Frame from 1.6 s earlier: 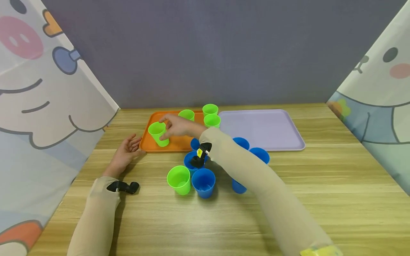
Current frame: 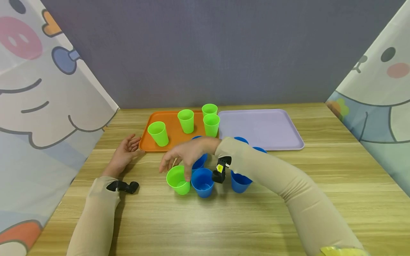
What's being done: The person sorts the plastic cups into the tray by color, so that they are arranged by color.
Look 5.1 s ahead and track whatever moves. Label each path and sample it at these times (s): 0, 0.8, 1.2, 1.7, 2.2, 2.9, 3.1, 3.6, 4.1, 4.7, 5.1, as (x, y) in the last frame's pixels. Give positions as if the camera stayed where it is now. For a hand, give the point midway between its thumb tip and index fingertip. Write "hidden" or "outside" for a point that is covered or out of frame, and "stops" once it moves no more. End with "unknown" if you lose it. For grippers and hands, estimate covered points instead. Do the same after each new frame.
green plastic cup: (179, 180) (177, 180) (175, 181) (172, 180) (167, 172) (166, 159) (166, 154) (171, 144) (176, 137) (181, 137) (181, 137)
right hand: (170, 180) (171, 183) (169, 183) (164, 180) (161, 171) (159, 157) (160, 152) (164, 141) (169, 133) (175, 132) (175, 131)

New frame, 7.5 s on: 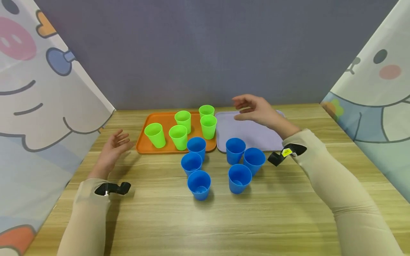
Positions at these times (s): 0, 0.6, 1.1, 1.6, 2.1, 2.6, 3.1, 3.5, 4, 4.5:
blue plastic cup: (197, 147) (197, 147) (197, 147) (197, 147) (197, 147) (197, 147) (198, 148) (198, 148) (198, 145) (200, 139)
left hand: (121, 135) (121, 126) (143, 124) (173, 135) (189, 139) (198, 140) (199, 138) (199, 140) (197, 135) (200, 127)
right hand: (234, 108) (290, 121) (301, 135) (305, 139) (300, 143) stops

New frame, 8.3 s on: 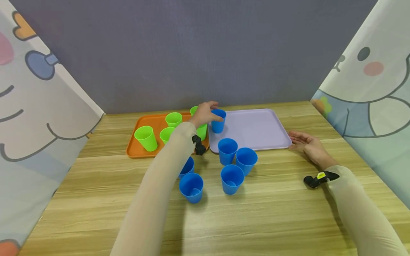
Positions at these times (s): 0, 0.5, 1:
left hand: (221, 110) (219, 107) (217, 101)

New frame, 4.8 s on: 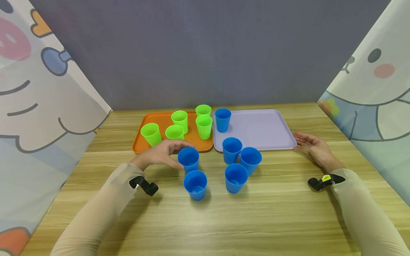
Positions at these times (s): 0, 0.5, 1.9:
blue plastic cup: (189, 159) (192, 150) (220, 120)
left hand: (187, 159) (191, 148) (221, 115)

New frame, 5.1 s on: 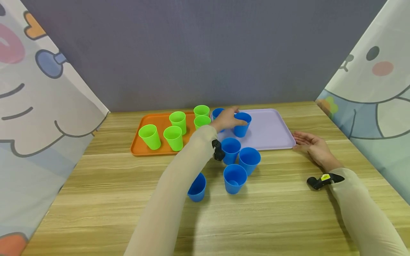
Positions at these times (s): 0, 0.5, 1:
left hand: (245, 113) (239, 105) (233, 103)

